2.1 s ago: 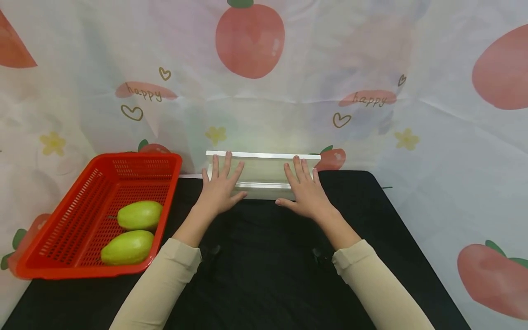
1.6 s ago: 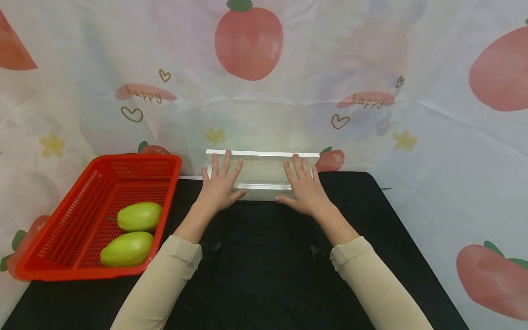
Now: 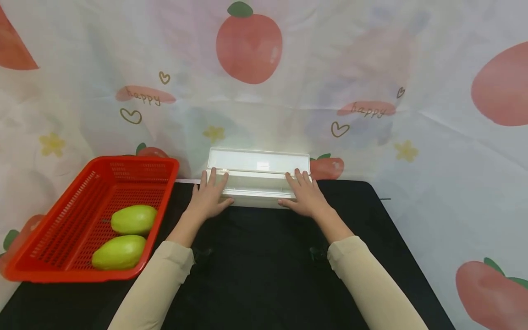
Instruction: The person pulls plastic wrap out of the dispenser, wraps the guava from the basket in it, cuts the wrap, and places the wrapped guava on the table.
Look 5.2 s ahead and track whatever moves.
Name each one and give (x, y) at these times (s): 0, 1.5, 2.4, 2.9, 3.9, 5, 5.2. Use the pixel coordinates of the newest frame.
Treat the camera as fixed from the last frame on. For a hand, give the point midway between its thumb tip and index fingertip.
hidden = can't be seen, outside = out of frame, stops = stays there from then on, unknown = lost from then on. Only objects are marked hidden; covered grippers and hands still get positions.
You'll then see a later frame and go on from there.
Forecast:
clear plastic wrap sheet: hidden (256, 187) (254, 185) (254, 183) (255, 179) (257, 172) (257, 171)
left hand: (240, 185) (240, 181) (235, 180) (233, 180) (227, 171) (226, 159) (227, 157)
right hand: (292, 185) (288, 187) (288, 188) (294, 186) (299, 171) (302, 163) (303, 162)

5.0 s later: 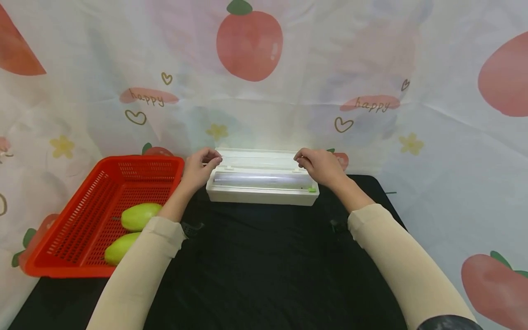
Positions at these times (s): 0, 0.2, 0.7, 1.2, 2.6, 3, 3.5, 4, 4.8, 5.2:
clear plastic wrap sheet: (260, 171) (260, 170) (260, 168) (260, 165) (261, 162) (261, 160) (260, 160) (259, 159) (262, 155) (263, 152)
left hand: (230, 158) (230, 156) (230, 153) (228, 150) (227, 143) (227, 142) (227, 147) (224, 144) (223, 129) (222, 124)
right hand: (305, 160) (306, 160) (307, 157) (308, 153) (312, 143) (311, 141) (311, 140) (309, 140) (316, 130) (318, 124)

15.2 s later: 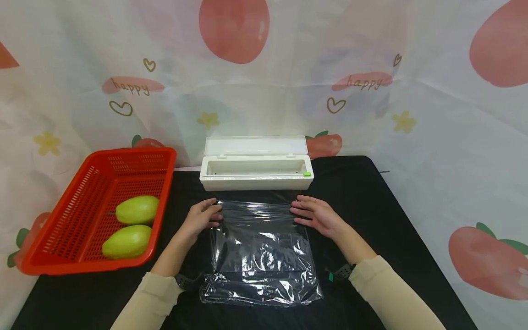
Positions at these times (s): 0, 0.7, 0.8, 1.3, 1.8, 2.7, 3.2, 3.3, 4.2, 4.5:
green guava: (127, 241) (127, 241) (127, 241) (127, 241) (127, 241) (127, 241) (122, 246) (122, 246) (114, 238) (117, 231)
left hand: (228, 202) (226, 202) (227, 207) (164, 204) (146, 224) (139, 231) (139, 233) (140, 233) (128, 228) (131, 224)
right hand: (308, 198) (296, 194) (285, 192) (225, 206) (177, 232) (142, 241) (143, 242) (143, 243) (136, 233) (141, 228)

